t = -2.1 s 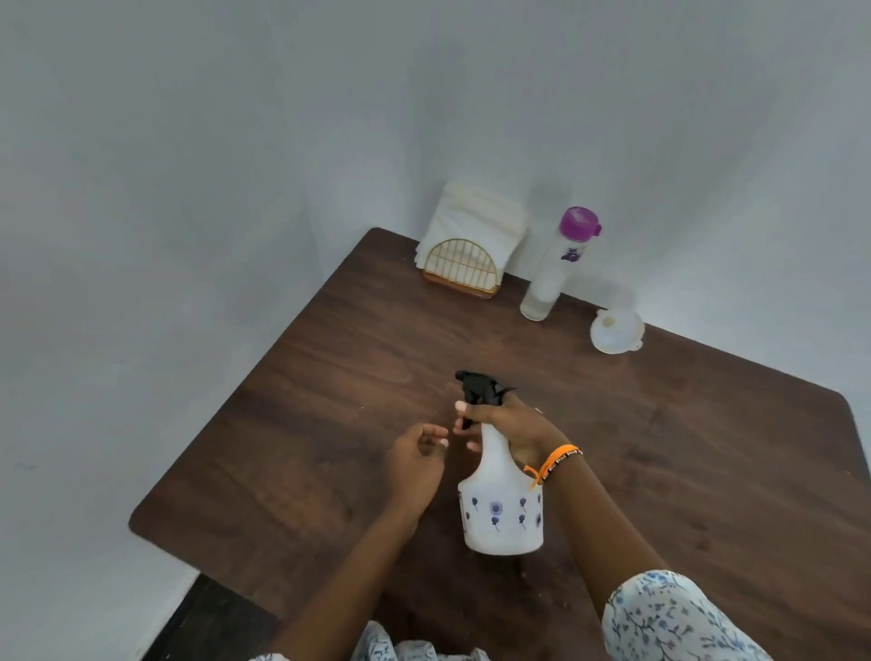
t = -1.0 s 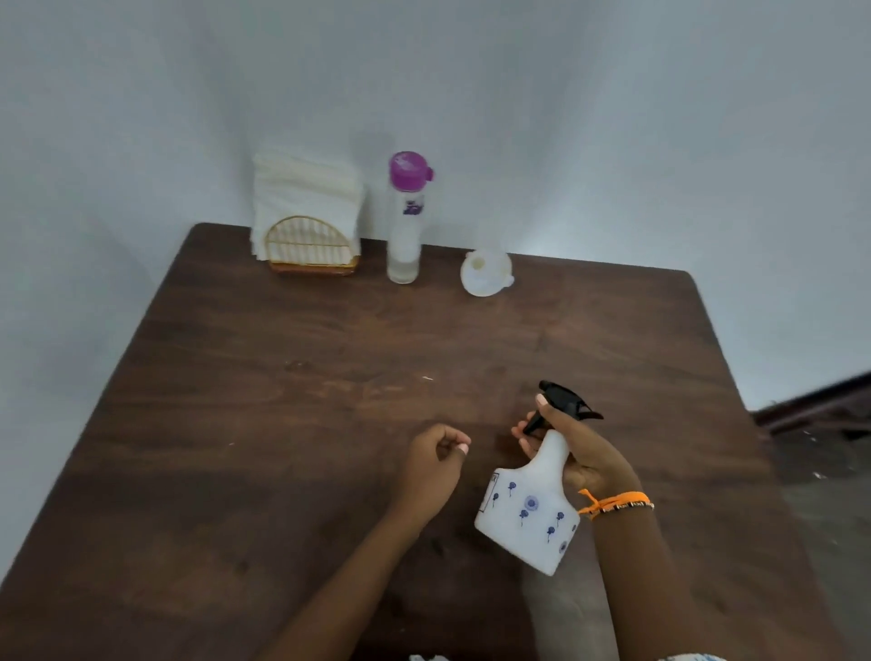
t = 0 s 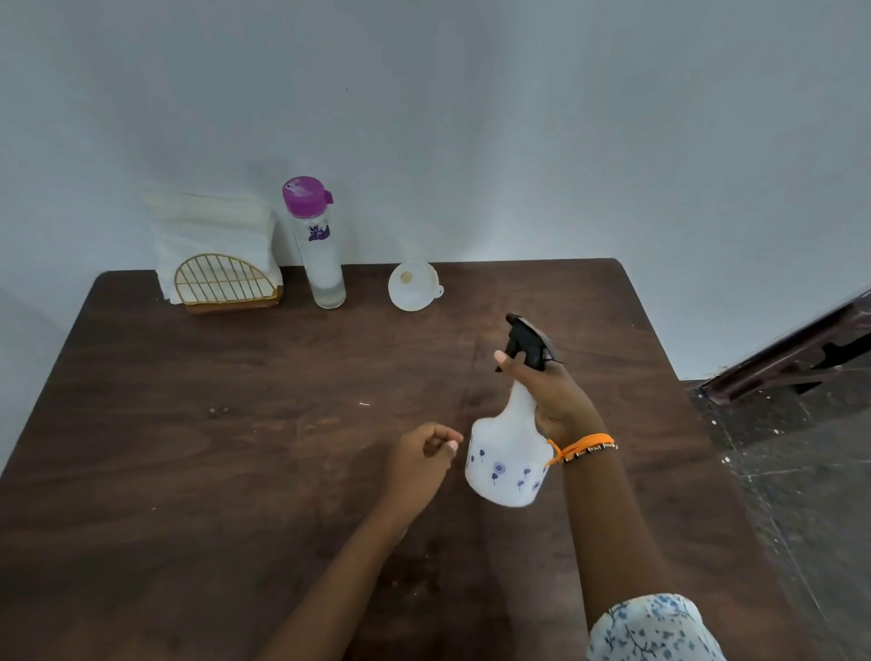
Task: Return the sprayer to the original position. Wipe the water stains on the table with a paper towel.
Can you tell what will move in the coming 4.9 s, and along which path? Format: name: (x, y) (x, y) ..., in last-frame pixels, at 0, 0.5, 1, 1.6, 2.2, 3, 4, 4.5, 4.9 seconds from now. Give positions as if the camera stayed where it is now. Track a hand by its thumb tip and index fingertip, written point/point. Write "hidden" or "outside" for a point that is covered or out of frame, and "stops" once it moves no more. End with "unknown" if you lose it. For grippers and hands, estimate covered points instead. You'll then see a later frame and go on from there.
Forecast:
white spray bottle with black trigger: (512, 433) (501, 288) (481, 267) stops
white paper towel: hidden hidden hidden hidden hidden hidden (193, 236) (170, 271) (216, 421)
left hand: (451, 440)/(461, 438) (437, 374)/(450, 371) (430, 349)/(442, 344) (415, 342)/(426, 335) (273, 353)/(277, 338) (210, 317)/(217, 306) (202, 304)/(205, 292) (172, 315)/(159, 287) (203, 418)/(211, 397)
right hand: (496, 355)/(498, 357) (497, 244)/(519, 243) (476, 231)/(491, 227) (493, 275)/(511, 268) (331, 342)/(336, 334) (255, 262)/(247, 231) (243, 207)/(229, 200) (207, 244)/(171, 243) (216, 396)/(198, 372)

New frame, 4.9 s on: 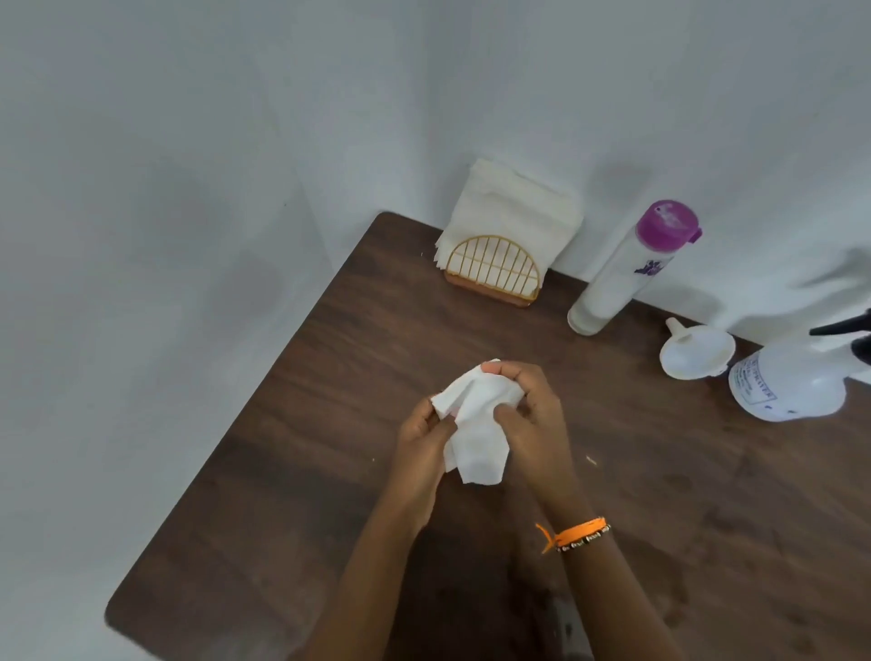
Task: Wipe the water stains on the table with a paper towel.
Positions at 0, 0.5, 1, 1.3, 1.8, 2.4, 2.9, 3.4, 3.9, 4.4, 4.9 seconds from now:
white paper towel: (478, 423) (483, 420) (423, 396) (489, 370) (481, 425) (480, 447) (388, 438) (522, 411) (677, 513) (838, 636) (687, 484)
left hand: (462, 410)/(472, 390) (442, 449)/(456, 442) (397, 438)/(395, 416) (399, 437)/(397, 416) (403, 446)/(407, 426) (395, 458)/(406, 439) (373, 465)/(380, 449) (448, 468)/(463, 457) (565, 536)/(590, 536) (695, 600)/(732, 612) (647, 557)/(669, 549)
right hand: (495, 404)/(484, 368) (501, 422)/(500, 427) (424, 440)/(413, 415) (495, 403)/(479, 381) (498, 455)/(465, 432) (489, 471)/(466, 441) (401, 476)/(375, 452) (523, 451)/(505, 413) (684, 534)/(679, 487) outside/(828, 620) (684, 537)/(664, 482)

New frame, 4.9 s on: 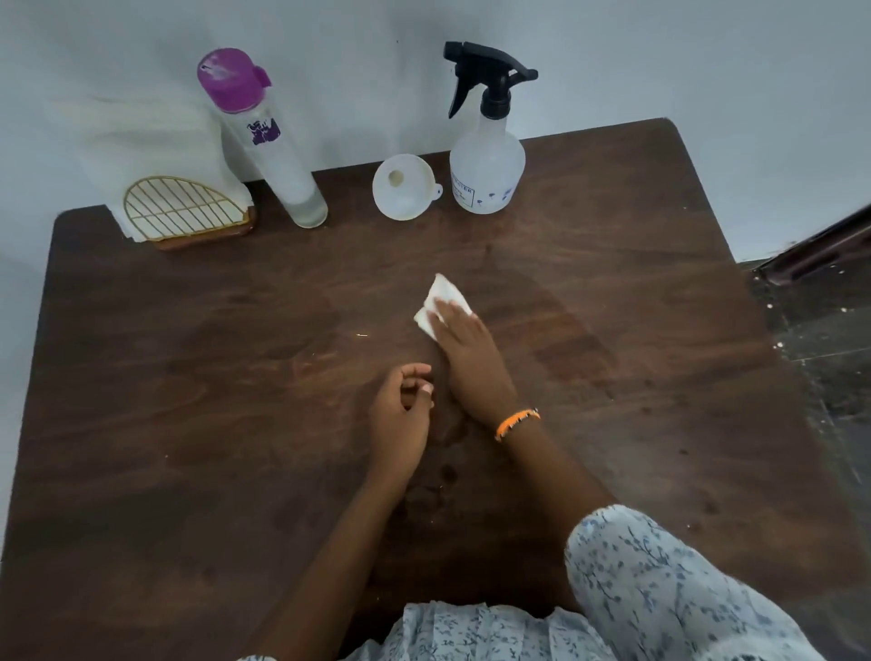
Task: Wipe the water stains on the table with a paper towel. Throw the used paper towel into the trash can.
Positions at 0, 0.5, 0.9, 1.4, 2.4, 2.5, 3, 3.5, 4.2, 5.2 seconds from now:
white paper towel: (444, 307) (498, 242) (446, 323) (394, 308) (412, 418) (425, 426) (485, 432) (479, 446) (767, 347) (747, 343)
left hand: (424, 386)/(431, 370) (425, 376)/(435, 358) (399, 379)/(406, 362) (340, 370)/(359, 360) (375, 407)/(386, 401) (379, 415)/(390, 410) (415, 439)/(425, 420) (455, 443)/(460, 430) (755, 343)/(777, 335) (723, 336)/(731, 333)
right hand: (455, 351)/(432, 315) (494, 288)/(490, 244) (467, 356)/(440, 328) (395, 349)/(385, 324) (427, 464)/(399, 424) (444, 462)/(418, 428) (497, 436)/(481, 415) (491, 436)/(496, 423) (760, 352)/(762, 332) (758, 348)/(753, 341)

